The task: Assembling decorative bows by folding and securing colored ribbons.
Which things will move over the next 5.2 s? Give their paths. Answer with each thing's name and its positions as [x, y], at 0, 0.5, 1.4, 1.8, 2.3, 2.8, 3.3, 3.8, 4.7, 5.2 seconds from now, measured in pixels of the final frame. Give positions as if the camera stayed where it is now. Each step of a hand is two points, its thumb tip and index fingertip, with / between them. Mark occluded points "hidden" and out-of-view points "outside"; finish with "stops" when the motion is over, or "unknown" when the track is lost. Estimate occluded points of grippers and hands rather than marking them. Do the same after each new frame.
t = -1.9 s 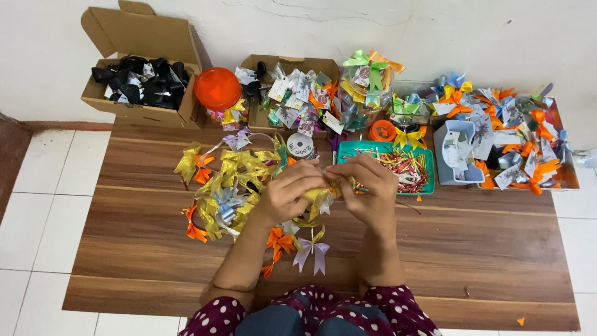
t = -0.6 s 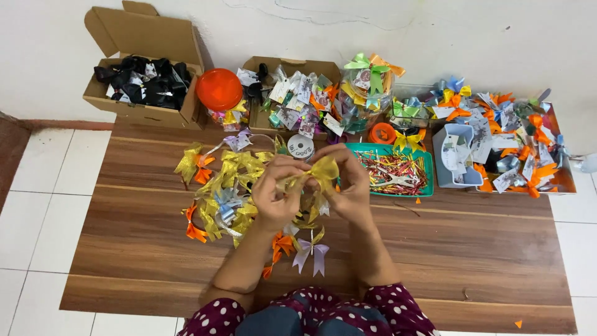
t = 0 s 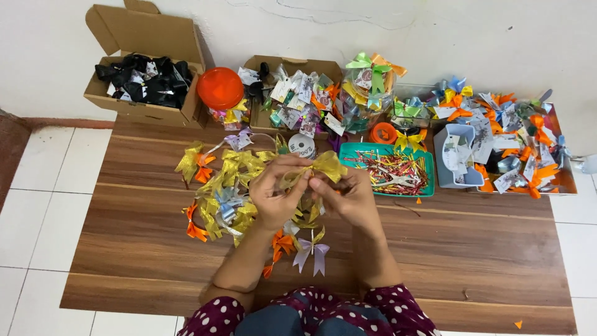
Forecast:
gold ribbon bow with twist tie: [315, 169] [325, 169] [316, 166] [321, 166] [317, 166] [319, 171] [318, 163] [315, 165] [321, 166] [326, 162]
left hand: [310, 170]/[306, 172] [331, 184]/[323, 164] [314, 175]/[311, 170] [325, 174]/[318, 160] [316, 165]/[312, 164] [326, 172]/[327, 171] [316, 169]/[318, 158] [313, 168]/[312, 160] [321, 174]/[319, 160] [317, 168]/[314, 165]
right hand: [310, 184]/[311, 182] [331, 165]/[330, 163] [325, 170]/[327, 142] [321, 166]/[323, 161] [324, 173]/[322, 171] [324, 155]/[324, 166] [334, 156]/[348, 133] [313, 175]/[314, 178] [322, 167]/[328, 152] [327, 170]/[335, 143]

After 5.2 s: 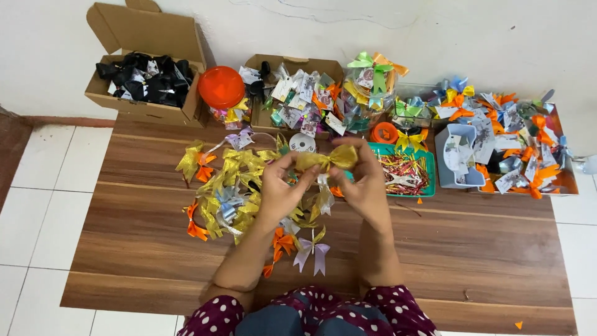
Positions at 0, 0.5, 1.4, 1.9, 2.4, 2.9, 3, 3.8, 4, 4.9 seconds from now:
gold ribbon bow with twist tie: [326, 161] [315, 170] [320, 170] [319, 162] [309, 158] [311, 160] [312, 159] [318, 165] [317, 163] [320, 149]
left hand: [318, 166]/[314, 163] [314, 162]/[310, 165] [325, 172]/[321, 169] [316, 163]/[318, 162] [305, 159]/[308, 161] [307, 160]/[309, 161] [308, 161]/[310, 163] [308, 159]/[310, 164] [316, 163]/[318, 155] [312, 160]/[307, 159]
right hand: [327, 169]/[336, 142] [316, 182]/[335, 134] [327, 167]/[329, 169] [325, 175]/[333, 162] [308, 175]/[308, 176] [312, 180]/[313, 185] [312, 180]/[312, 184] [334, 160]/[334, 165] [333, 156]/[332, 146] [305, 178]/[339, 159]

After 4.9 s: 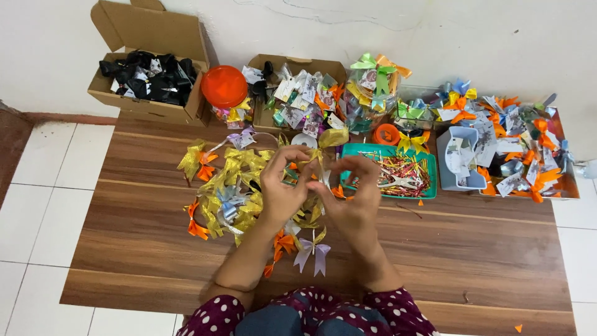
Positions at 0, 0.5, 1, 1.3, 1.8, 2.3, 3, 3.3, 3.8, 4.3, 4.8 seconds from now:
gold ribbon bow with twist tie: [323, 149] [318, 150] [311, 147] [304, 150] [320, 162] [320, 157] [319, 167] [312, 162] [304, 161] [314, 165] [315, 162]
left hand: [314, 160]/[309, 160] [315, 163]/[313, 151] [307, 158]/[307, 152] [301, 160]/[302, 156] [316, 170]/[316, 167] [314, 166]/[314, 159] [324, 167]/[319, 161] [316, 160]/[316, 159] [308, 155]/[309, 153] [321, 166]/[320, 168] [316, 166]/[316, 163]
right hand: [307, 179]/[341, 160] [324, 162]/[355, 144] [313, 163]/[334, 144] [316, 166]/[331, 144] [322, 163]/[331, 134] [324, 166]/[334, 150] [326, 162]/[327, 155] [317, 166]/[332, 146] [305, 173]/[322, 147] [333, 159]/[332, 154] [324, 165]/[330, 146]

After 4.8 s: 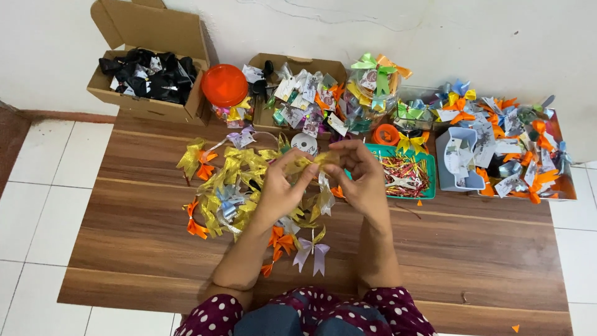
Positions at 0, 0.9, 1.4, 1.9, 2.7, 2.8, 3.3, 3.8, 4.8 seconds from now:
gold ribbon bow with twist tie: [315, 161] [313, 159] [323, 160] [322, 162] [325, 160] [321, 157] [319, 159] [322, 173] [319, 165]
left hand: [317, 165]/[317, 162] [317, 159]/[317, 158] [319, 160]/[318, 160] [322, 164]/[319, 165] [321, 165]/[320, 162] [317, 163]/[319, 163] [317, 158]/[319, 164] [332, 175]/[332, 171] [324, 161]/[323, 158]
right hand: [324, 164]/[331, 145] [314, 171]/[320, 142] [333, 159]/[332, 156] [331, 159]/[330, 161] [334, 156]/[335, 153] [331, 156]/[338, 142] [326, 163]/[319, 166] [340, 154]/[344, 140] [327, 165]/[322, 156]

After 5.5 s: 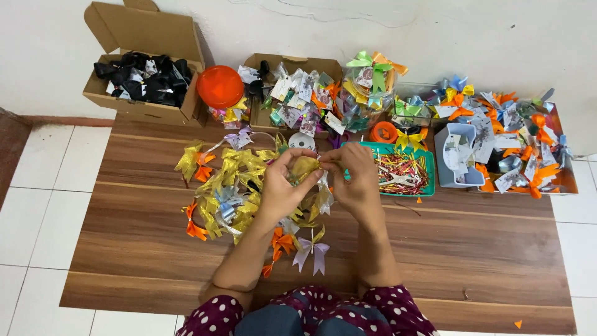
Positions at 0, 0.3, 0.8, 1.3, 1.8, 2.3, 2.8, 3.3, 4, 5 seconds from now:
gold ribbon bow with twist tie: [308, 167] [308, 169] [311, 166] [312, 172] [323, 165] [326, 164] [313, 161] [329, 164] [326, 161] [322, 175]
left hand: [321, 174]/[314, 154] [323, 175]/[319, 157] [318, 168]/[319, 164] [325, 176]/[324, 171] [320, 170]/[321, 163] [327, 170]/[324, 162] [310, 158]/[311, 160] [329, 171]/[325, 158] [318, 167]/[317, 166] [328, 179]/[324, 179]
right hand: [322, 161]/[321, 163] [320, 159]/[321, 163] [325, 164]/[323, 162] [328, 167]/[327, 170] [329, 168]/[329, 149] [332, 166]/[328, 162] [319, 173]/[318, 170] [333, 156]/[337, 157] [316, 178]/[345, 124] [332, 164]/[334, 169]

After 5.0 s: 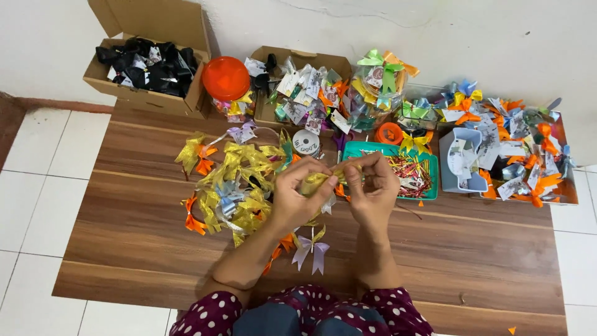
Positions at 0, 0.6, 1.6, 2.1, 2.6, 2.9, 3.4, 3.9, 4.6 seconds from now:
gold ribbon bow with twist tie: [331, 175] [333, 171] [332, 170] [335, 175] [339, 164] [331, 168] [332, 169] [329, 167] [326, 160]
left hand: [337, 180]/[333, 179] [331, 175]/[329, 174] [329, 174]/[329, 167] [333, 177]/[333, 179] [327, 166]/[329, 157] [319, 162]/[322, 161] [325, 168]/[325, 168] [324, 165]/[326, 163] [318, 154]/[317, 159]
right hand: [343, 165]/[344, 169] [348, 168]/[357, 156] [341, 163]/[343, 165] [338, 166]/[339, 172] [333, 174]/[352, 141] [322, 181]/[338, 143] [340, 166]/[340, 159] [331, 165]/[332, 160] [322, 165]/[330, 146]

